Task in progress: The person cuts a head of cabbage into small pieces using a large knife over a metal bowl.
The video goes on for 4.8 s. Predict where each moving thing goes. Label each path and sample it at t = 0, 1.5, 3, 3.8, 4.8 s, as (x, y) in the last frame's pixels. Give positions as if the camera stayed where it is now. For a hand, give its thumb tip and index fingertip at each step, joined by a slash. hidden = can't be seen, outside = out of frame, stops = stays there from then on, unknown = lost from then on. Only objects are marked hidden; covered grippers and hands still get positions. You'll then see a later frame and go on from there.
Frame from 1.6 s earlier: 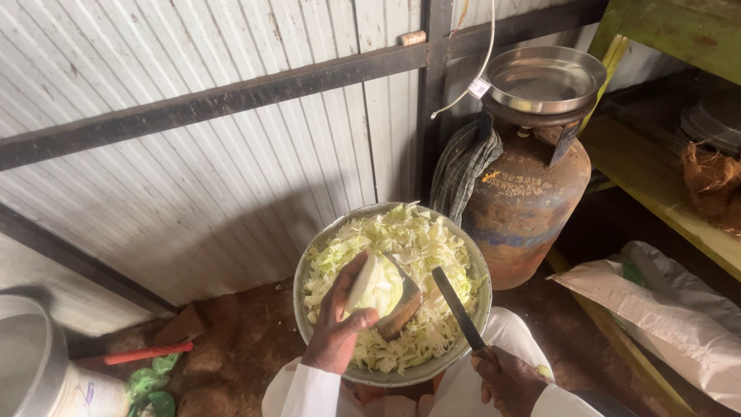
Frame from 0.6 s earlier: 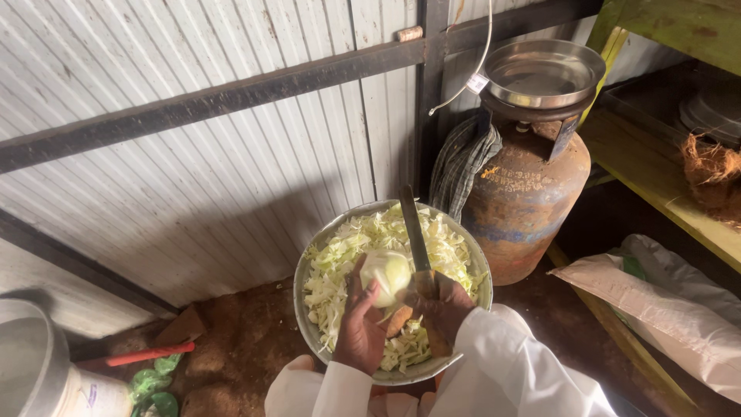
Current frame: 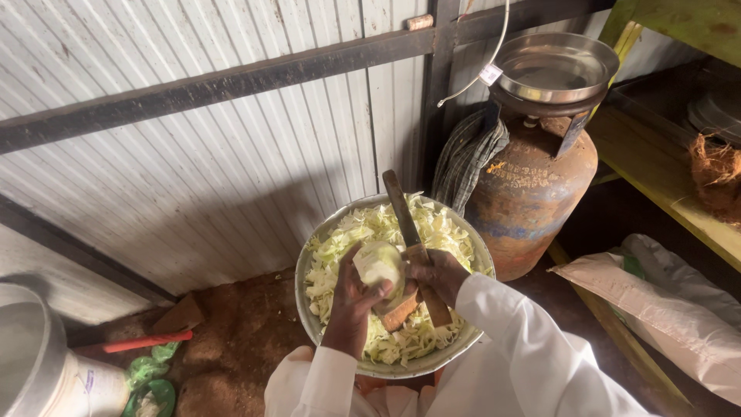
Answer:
large knife with wooden handle: (413, 246) (455, 292) (431, 314) (429, 294) (416, 281)
left hand: (387, 288)/(361, 246) (391, 294)/(377, 255) (399, 289)/(386, 258) (393, 293)/(385, 260) (408, 296)/(391, 271)
right hand: (411, 269)/(402, 263) (457, 309)/(458, 308) (427, 332)/(433, 330) (428, 312)/(432, 309) (413, 307)/(420, 300)

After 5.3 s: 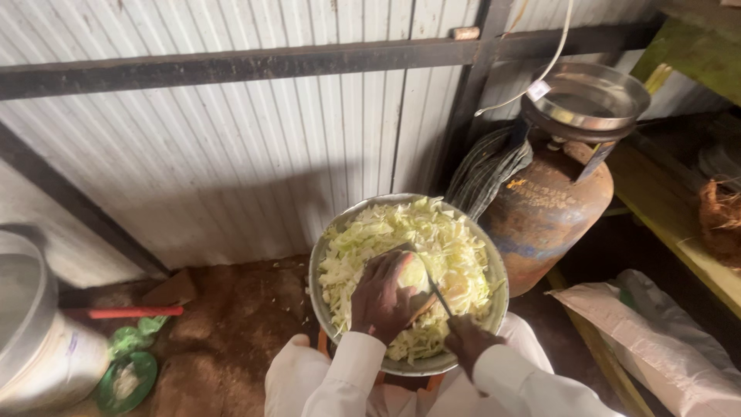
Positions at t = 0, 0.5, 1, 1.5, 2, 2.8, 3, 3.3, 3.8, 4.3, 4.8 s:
large knife with wooden handle: (448, 313) (438, 293) (430, 273) (450, 289) (433, 287) (458, 302) (454, 293) (442, 297) (439, 295) (441, 309) (450, 303)
left hand: (409, 286)/(407, 253) (429, 293)/(407, 256) (405, 287)/(403, 253) (406, 287)/(406, 253) (407, 285)/(407, 253) (415, 283)/(409, 252) (412, 285)/(403, 251) (417, 285)/(404, 255) (414, 284)/(406, 255) stops
right hand: (445, 333)/(447, 325) (438, 312)/(445, 313) (433, 296)/(438, 299) (450, 305)/(449, 299) (431, 307)/(437, 301) (455, 319)/(458, 317) (454, 311)/(456, 306) (441, 318)/(443, 312) (433, 312)/(436, 316) (429, 320)/(434, 317) (449, 329)/(462, 332)

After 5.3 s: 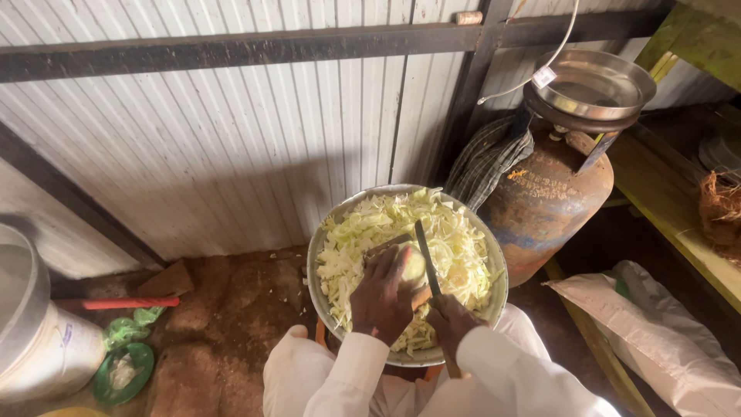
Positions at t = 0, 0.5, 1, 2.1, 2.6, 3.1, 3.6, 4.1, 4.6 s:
large knife with wooden handle: (437, 293) (448, 320) (447, 320) (439, 297) (426, 280) (446, 324) (438, 301) (437, 295) (442, 283)
left hand: (409, 285)/(407, 246) (405, 281)/(404, 244) (409, 280)/(406, 246) (410, 278)/(404, 246) (410, 279)/(404, 249) (408, 283)/(403, 246) (412, 280)/(409, 253) (424, 278)/(404, 248) (407, 281)/(405, 249)
right hand: (430, 310)/(435, 308) (440, 342)/(441, 334) (440, 338)/(449, 334) (431, 322)/(443, 319) (422, 306)/(431, 311) (444, 344)/(453, 337) (430, 311)/(441, 310) (444, 316)/(443, 311) (440, 298)/(446, 297)

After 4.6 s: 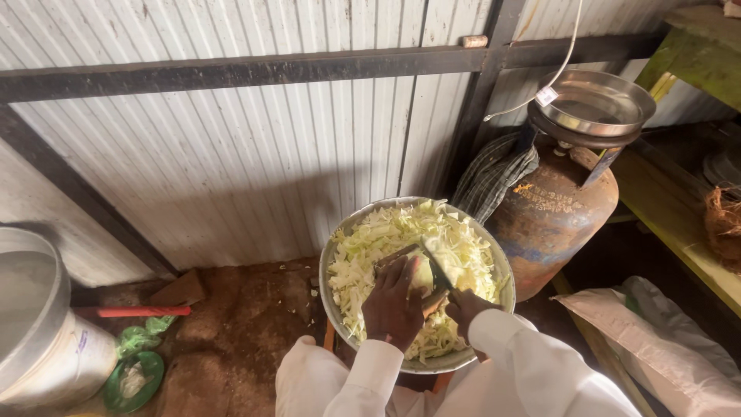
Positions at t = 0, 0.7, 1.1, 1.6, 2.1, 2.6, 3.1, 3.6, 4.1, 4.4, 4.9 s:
large knife with wooden handle: (449, 292) (454, 307) (448, 304) (436, 290) (460, 338) (455, 301) (447, 306) (440, 302) (441, 321) (449, 334) (436, 292)
right hand: (448, 307)/(454, 306) (452, 324)/(450, 320) (447, 326)/(453, 329) (433, 333)/(429, 317) (458, 360)/(469, 355) (451, 315)/(452, 313) (445, 337)/(453, 331) (430, 327)/(437, 318) (430, 335)/(440, 328) (441, 353)/(450, 340) (436, 322)/(434, 312)

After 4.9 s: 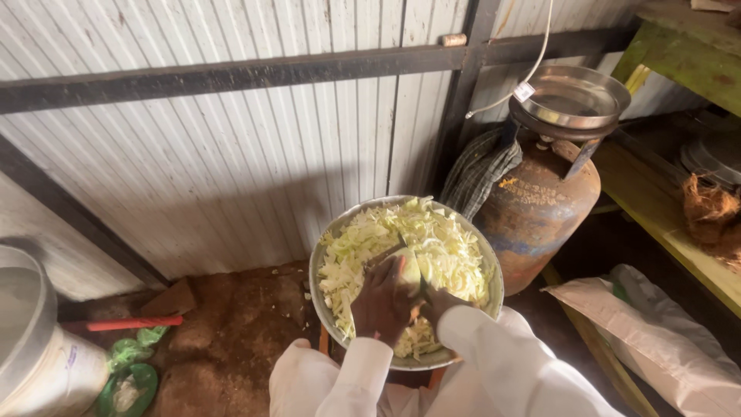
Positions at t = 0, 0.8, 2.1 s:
large knife with wooden handle: (425, 287) (453, 293) (427, 292)
right hand: (425, 316)/(423, 307) (449, 307)/(453, 307) (423, 314)/(426, 316)

